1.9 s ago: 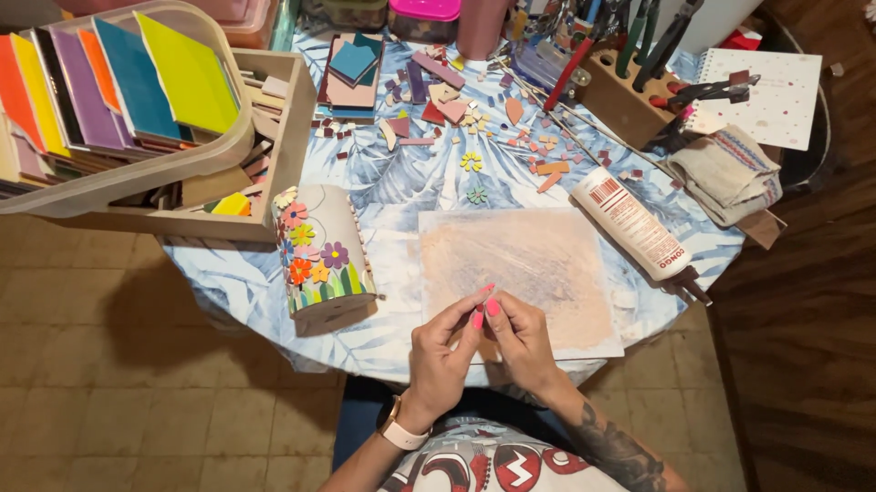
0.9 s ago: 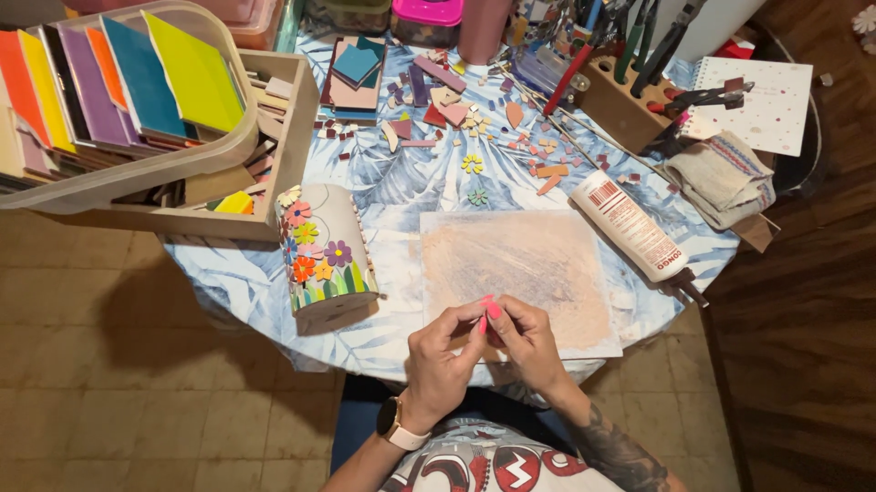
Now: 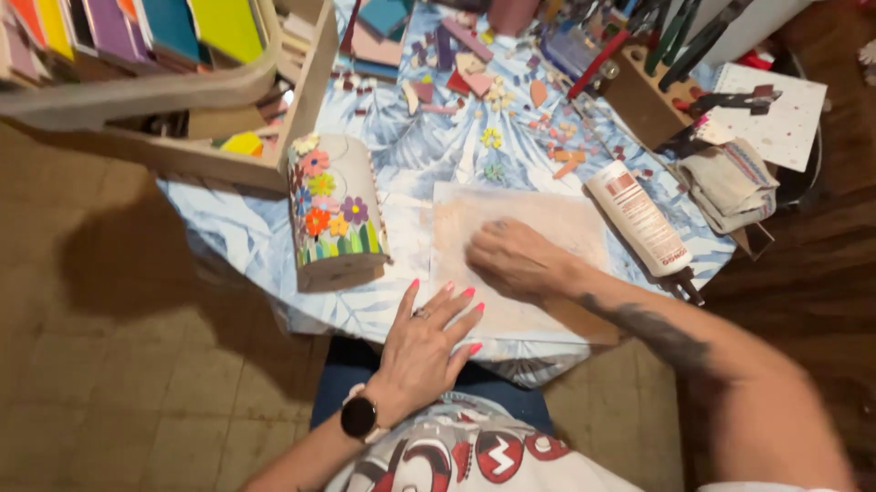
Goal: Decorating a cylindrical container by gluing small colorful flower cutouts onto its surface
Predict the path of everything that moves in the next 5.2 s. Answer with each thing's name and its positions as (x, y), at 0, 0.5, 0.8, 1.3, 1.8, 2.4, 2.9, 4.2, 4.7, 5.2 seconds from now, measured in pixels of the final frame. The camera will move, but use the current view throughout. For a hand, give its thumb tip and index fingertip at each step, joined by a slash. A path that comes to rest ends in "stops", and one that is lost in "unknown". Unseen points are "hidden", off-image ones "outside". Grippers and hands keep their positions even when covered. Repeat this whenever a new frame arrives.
left hand: (472, 351)/(481, 317) (494, 308)/(500, 268) (490, 297)/(499, 269) (489, 306)/(495, 268) (465, 360)/(473, 333) (473, 354)/(477, 318) (482, 292)/(491, 266) (492, 302)/(504, 270) (493, 300)/(505, 269) (482, 307)/(483, 262)
right hand: (471, 266)/(483, 267) (520, 282)/(522, 297) (505, 281)/(502, 301) (498, 288)/(492, 307) (443, 272)/(461, 283) (568, 273)/(581, 278) (493, 279)/(487, 298) (504, 289)/(495, 313) (504, 290)/(494, 317) (504, 290)/(495, 284)

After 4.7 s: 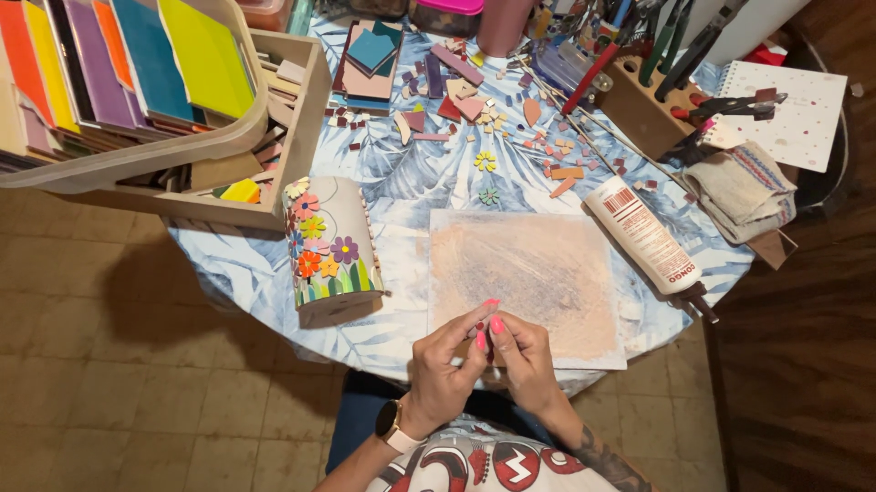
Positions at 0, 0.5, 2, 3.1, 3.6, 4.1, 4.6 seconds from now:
white Congo glue tube: (646, 239) (646, 239) (674, 206) (715, 346) (721, 362) (694, 335) (697, 338)
tiny dark red mosaic piece: (483, 327) (488, 312) (459, 347) (465, 383) (472, 383) (471, 369) (470, 372)
left hand: (481, 336)/(492, 304) (468, 344)/(467, 299) (464, 351)/(454, 346) (473, 387)/(458, 382) (480, 387)/(465, 380) (478, 376)/(462, 364) (471, 375)/(463, 365)
right hand: (493, 323)/(485, 350) (494, 323)/(485, 317) (646, 243)/(670, 217) (713, 427)/(682, 285) (745, 429)/(708, 308) (709, 389)/(676, 291) (688, 389)/(663, 297)

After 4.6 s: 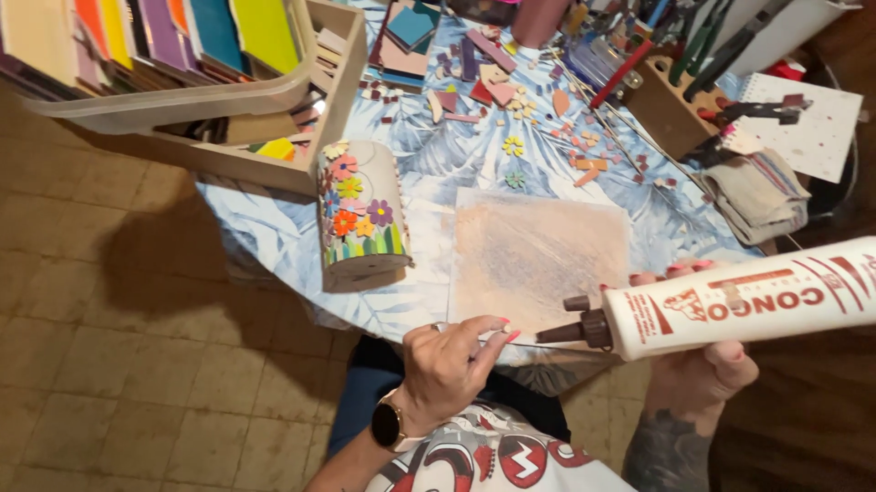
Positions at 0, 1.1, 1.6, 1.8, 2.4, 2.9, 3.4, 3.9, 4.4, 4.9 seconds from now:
white Congo glue tube: (739, 302) (723, 320) (723, 322) (723, 321) (772, 258) (662, 215) (668, 228) stops
tiny dark red mosaic piece: (508, 329) (513, 336) (513, 337) (513, 335) (515, 336) (471, 300) (449, 255) (444, 243) (435, 231) (387, 179)
left hand: (508, 333)/(501, 323) (512, 337)/(506, 325) (512, 337)/(503, 327) (511, 338)/(505, 327) (517, 343)/(512, 334) (462, 302)/(472, 301) (437, 258)/(450, 248) (437, 257)/(448, 244) (427, 260)/(449, 249) (273, 293)/(297, 268)
right hand: (729, 348)/(701, 268) (681, 366)/(699, 288) (676, 371)/(710, 293) (676, 371)/(716, 294) (718, 303)/(755, 238) (652, 239)/(684, 199) (452, 249)/(462, 233) (444, 244)/(449, 225) (437, 237)/(444, 222) (394, 181)/(390, 174)

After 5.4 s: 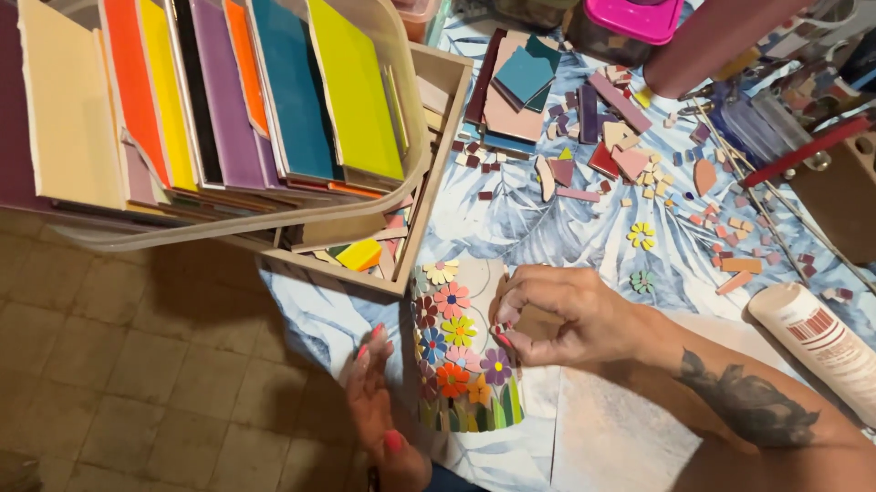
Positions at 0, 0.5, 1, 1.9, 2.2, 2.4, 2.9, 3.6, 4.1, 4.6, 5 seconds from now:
left hand: (388, 433)/(367, 360) (403, 423)/(362, 343) (405, 423)/(363, 337) (406, 421)/(367, 337) (406, 420)/(368, 339) (406, 420)/(368, 339) (406, 419)/(370, 336) (406, 415)/(371, 340) (458, 449)/(463, 432) outside outside
right hand: (513, 337)/(506, 324) (504, 345)/(497, 319) (500, 338)/(496, 320) (503, 341)/(495, 321) (504, 345)/(493, 322) (504, 343)/(493, 322) (506, 341)/(495, 319) (525, 352)/(507, 329) (642, 471)/(623, 414) outside (711, 282)/(699, 278)

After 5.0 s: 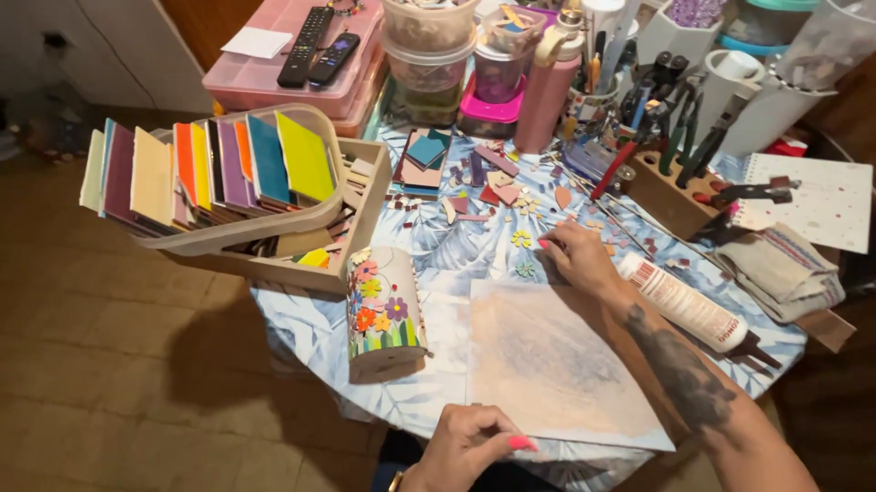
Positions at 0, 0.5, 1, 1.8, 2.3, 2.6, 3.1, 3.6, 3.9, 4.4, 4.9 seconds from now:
left hand: (524, 433)/(525, 445) (468, 386)/(476, 432) (492, 391)/(486, 380) (498, 398)/(499, 385) (546, 487)/(537, 419) (538, 488)/(534, 423) (537, 484)/(535, 419) (544, 439)/(536, 388) (529, 400)/(539, 375) (531, 395)/(531, 382) (533, 474)/(530, 414)
right hand: (544, 243)/(541, 244) (505, 233)/(524, 235) (516, 266)/(520, 267) (505, 396)/(495, 411) (581, 402)/(598, 407) (490, 324)/(498, 331) (484, 351)/(501, 352) (606, 379)/(603, 377) (546, 387)/(556, 403) (542, 382)/(552, 403) (499, 356)/(509, 361)

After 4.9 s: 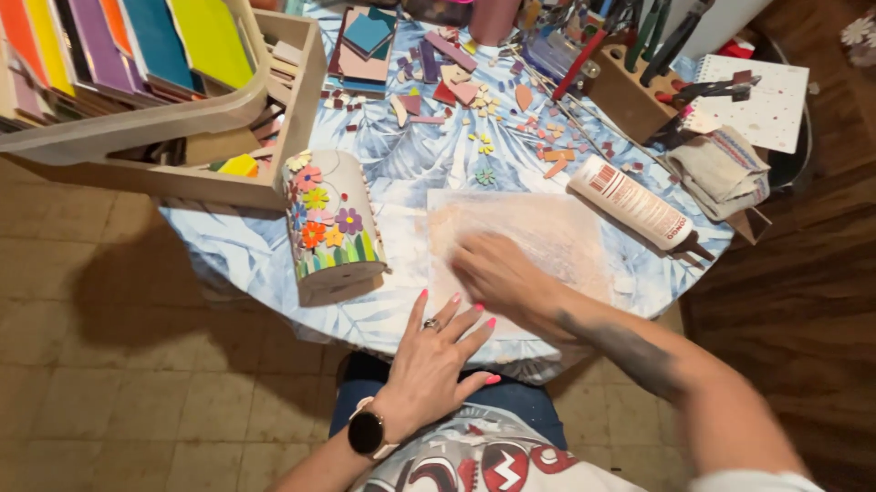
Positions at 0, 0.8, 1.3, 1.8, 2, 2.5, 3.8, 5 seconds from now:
tiny yellow petal piece: hidden hidden (504, 309) (502, 318) hidden hidden (488, 324) hidden
left hand: (495, 380)/(492, 325) (494, 387)/(488, 325) (499, 328)/(506, 299) (497, 330)/(502, 310) (486, 361)/(489, 338) (479, 381)/(477, 343) (482, 335)/(493, 308) (489, 374)/(478, 337)
right hand: (460, 271)/(469, 275) (547, 311)/(554, 312) (510, 310)/(507, 328) (507, 312)/(518, 338) (514, 302)/(526, 317) (533, 304)/(539, 306) (494, 319)/(490, 336) (518, 320)/(534, 324)

